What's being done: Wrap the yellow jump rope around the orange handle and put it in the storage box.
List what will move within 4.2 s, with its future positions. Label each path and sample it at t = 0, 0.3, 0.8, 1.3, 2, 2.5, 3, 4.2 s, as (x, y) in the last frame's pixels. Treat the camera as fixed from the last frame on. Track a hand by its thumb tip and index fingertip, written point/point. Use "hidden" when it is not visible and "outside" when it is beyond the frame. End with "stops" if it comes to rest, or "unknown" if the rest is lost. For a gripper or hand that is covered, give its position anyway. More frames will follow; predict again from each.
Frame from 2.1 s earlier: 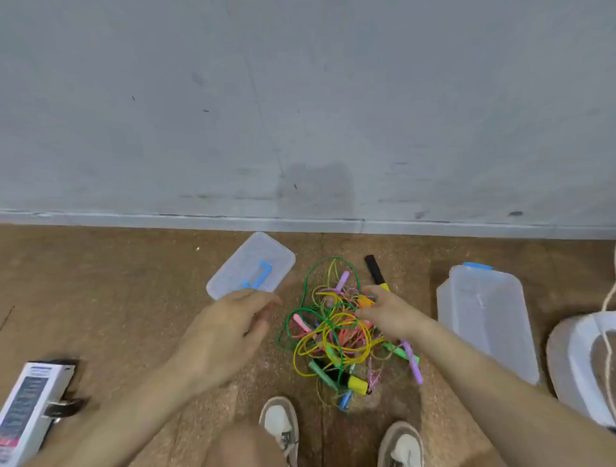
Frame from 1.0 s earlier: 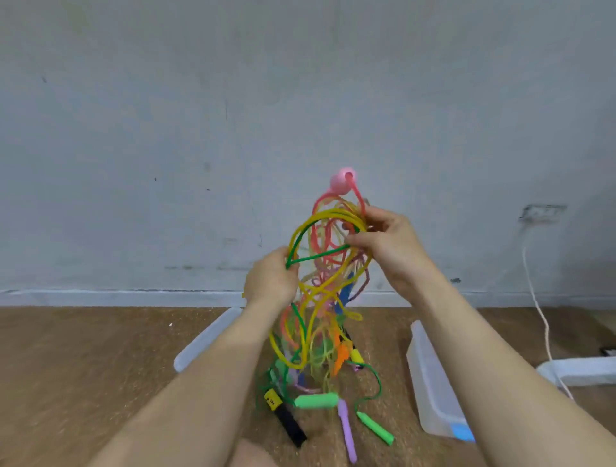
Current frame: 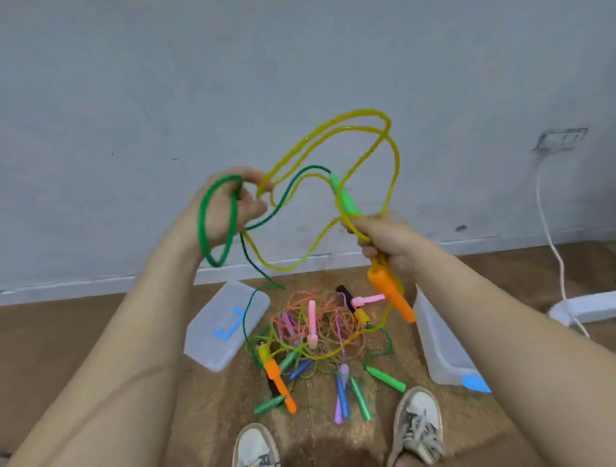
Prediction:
yellow jump rope with orange handles: (346, 197) (335, 246) (283, 265) (258, 244) (302, 246) (322, 271) (316, 273) (256, 263)
green jump rope: (245, 226) (264, 313) (208, 393) stops
left hand: (272, 199)/(278, 189) (259, 283)/(284, 274) (256, 214)/(275, 210) (223, 172)/(225, 154) (227, 225)/(227, 218) (330, 333)/(312, 348) (329, 321)/(329, 272) (215, 218)/(221, 224)
right hand: (341, 221)/(348, 228) (334, 195)/(333, 214) (331, 248)/(357, 219) (288, 300)/(301, 300) (358, 173)/(353, 197) (355, 155)/(351, 168) (324, 191)/(325, 185) (324, 199)/(311, 207)

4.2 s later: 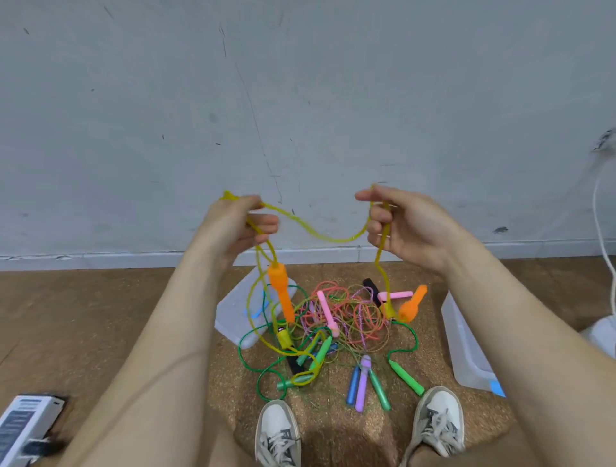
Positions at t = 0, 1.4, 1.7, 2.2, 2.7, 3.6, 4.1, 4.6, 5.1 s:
yellow jump rope with orange handles: (303, 246) (309, 249) (338, 237) (317, 233) (308, 233) (309, 244) (305, 219) (357, 214) (334, 293)
left hand: (261, 202)/(266, 207) (250, 162)/(256, 174) (274, 251)/(267, 260) (293, 182)/(320, 205) (302, 183)/(304, 194) (299, 193)/(322, 214) (275, 165)/(294, 196) (323, 231)/(331, 217) (336, 279)/(333, 265)
right hand: (369, 189)/(355, 196) (318, 317)/(311, 306) (352, 232)/(344, 214) (296, 227)/(295, 198) (296, 258)/(296, 218) (290, 278)/(306, 286) (285, 244)/(308, 264) (341, 240)/(354, 245) (361, 305)/(380, 318)

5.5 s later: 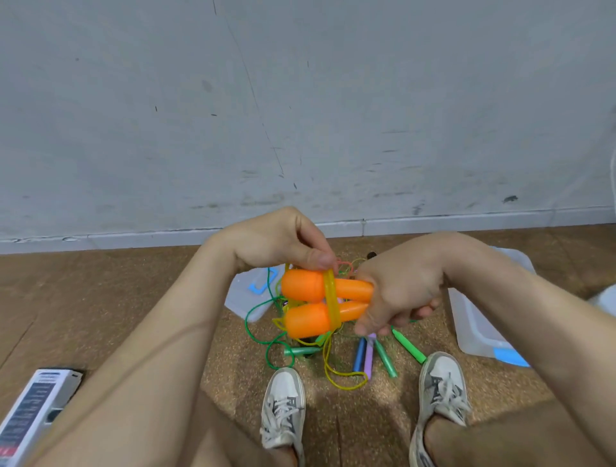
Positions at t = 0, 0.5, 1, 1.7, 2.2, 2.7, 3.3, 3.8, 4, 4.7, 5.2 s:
yellow jump rope with orange handles: (329, 300) (347, 201) (360, 178) (332, 280) (314, 313) (311, 203) (337, 183) (322, 259) (319, 283) (340, 260) (341, 204)
left hand: (337, 271)/(340, 272) (339, 216)/(341, 220) (342, 208)/(329, 220) (343, 274)/(337, 256) (333, 288)/(329, 286) (319, 208)/(315, 222) (326, 208)/(319, 217) (342, 235)/(336, 226) (330, 243)/(327, 242) (297, 232)/(311, 225) (313, 241)/(321, 268)
right hand: (354, 327)/(382, 325) (342, 240)/(363, 252) (348, 213)/(369, 218) (354, 297)/(374, 293) (344, 338)/(350, 329) (320, 237)/(316, 245) (336, 211)/(344, 215) (344, 268)/(348, 260) (340, 307)/(340, 285) (366, 290)/(376, 272) (356, 258)/(369, 251)

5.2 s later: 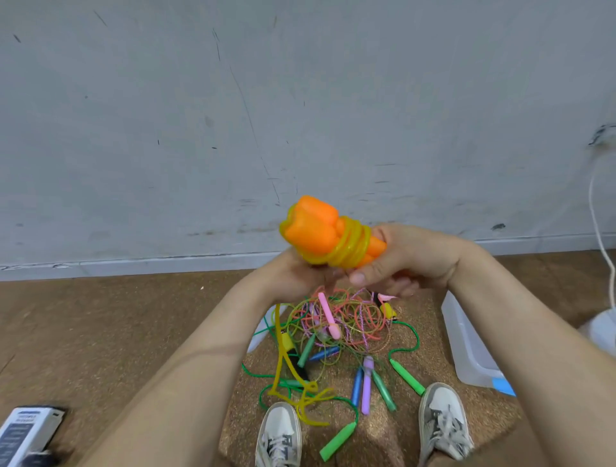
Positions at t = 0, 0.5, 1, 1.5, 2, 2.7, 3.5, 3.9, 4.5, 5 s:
yellow jump rope with orange handles: (339, 239) (360, 211) (325, 300) (321, 292) (355, 212) (337, 269) (346, 218) (352, 214) (330, 263) (360, 215)
left hand: (312, 273)/(319, 301) (327, 263)/(322, 261) (340, 252)/(338, 252) (332, 262)/(333, 287) (310, 246)/(303, 251) (345, 283)/(332, 269) (335, 244)/(337, 266) (328, 245)/(327, 264) (332, 219)/(340, 227) (326, 232)/(338, 251)
right hand: (354, 294)/(367, 287) (363, 247)/(377, 241) (350, 327)/(361, 308) (323, 260)/(345, 328) (346, 212)/(366, 244) (317, 306)/(354, 292) (336, 233)/(358, 257) (343, 209)/(357, 251) (359, 223)/(376, 318) (346, 220)/(369, 248)

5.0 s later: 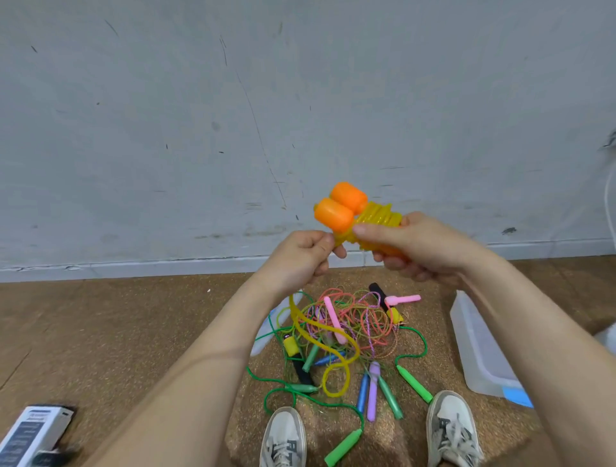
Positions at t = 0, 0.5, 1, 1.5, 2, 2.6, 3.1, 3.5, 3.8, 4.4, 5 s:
yellow jump rope with orange handles: (364, 220) (370, 219) (346, 303) (339, 291) (349, 232) (376, 237) (360, 259) (367, 262) (365, 270) (365, 264) (367, 261)
left hand: (330, 236)/(342, 255) (336, 257)/(333, 258) (355, 311)/(356, 269) (348, 285)/(346, 267) (324, 249)/(328, 257) (359, 251)/(362, 248) (364, 255)/(362, 247) (347, 257)/(342, 263) (332, 290)/(332, 284) (330, 247)/(331, 253) (344, 216)/(347, 217)
right hand: (349, 225)/(373, 253) (363, 252)/(382, 253) (348, 345)/(367, 311) (322, 308)/(369, 299) (348, 229)/(364, 261) (357, 262)/(371, 216) (339, 268)/(344, 244) (356, 264)/(349, 235) (355, 274)/(345, 248) (355, 261)/(346, 253) (359, 247)/(363, 263)

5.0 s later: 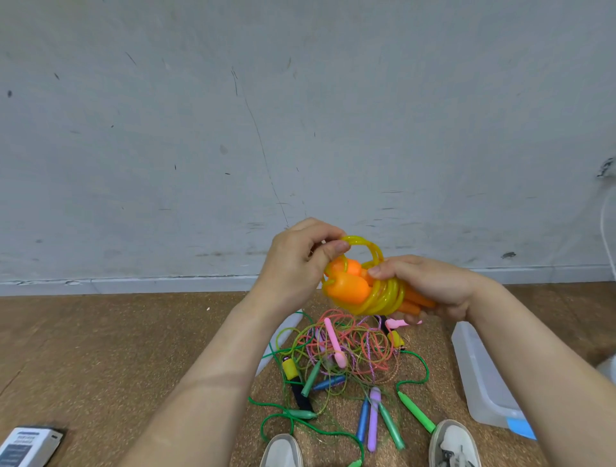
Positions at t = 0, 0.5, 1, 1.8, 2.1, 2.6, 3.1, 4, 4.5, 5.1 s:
yellow jump rope with orange handles: (370, 287) (370, 285) (368, 260) (372, 245) (370, 245) (374, 228) (367, 253) (369, 260) (389, 247) (418, 318)
left hand: (348, 243)/(351, 244) (344, 250)/(352, 243) (336, 229)/(347, 216) (359, 238)/(338, 191) (343, 231)/(329, 203) (345, 229)/(344, 212) (372, 261)/(345, 248) (383, 261)/(343, 276) (398, 251)/(379, 258) (431, 329)/(423, 324)
right hand: (362, 273)/(366, 289) (357, 271)/(358, 300) (371, 246)/(353, 272) (374, 231)/(357, 263) (377, 225)/(353, 255) (384, 208)/(354, 226) (383, 206)/(334, 245) (377, 223)/(369, 256) (401, 218)/(366, 237) (460, 347)/(465, 345)

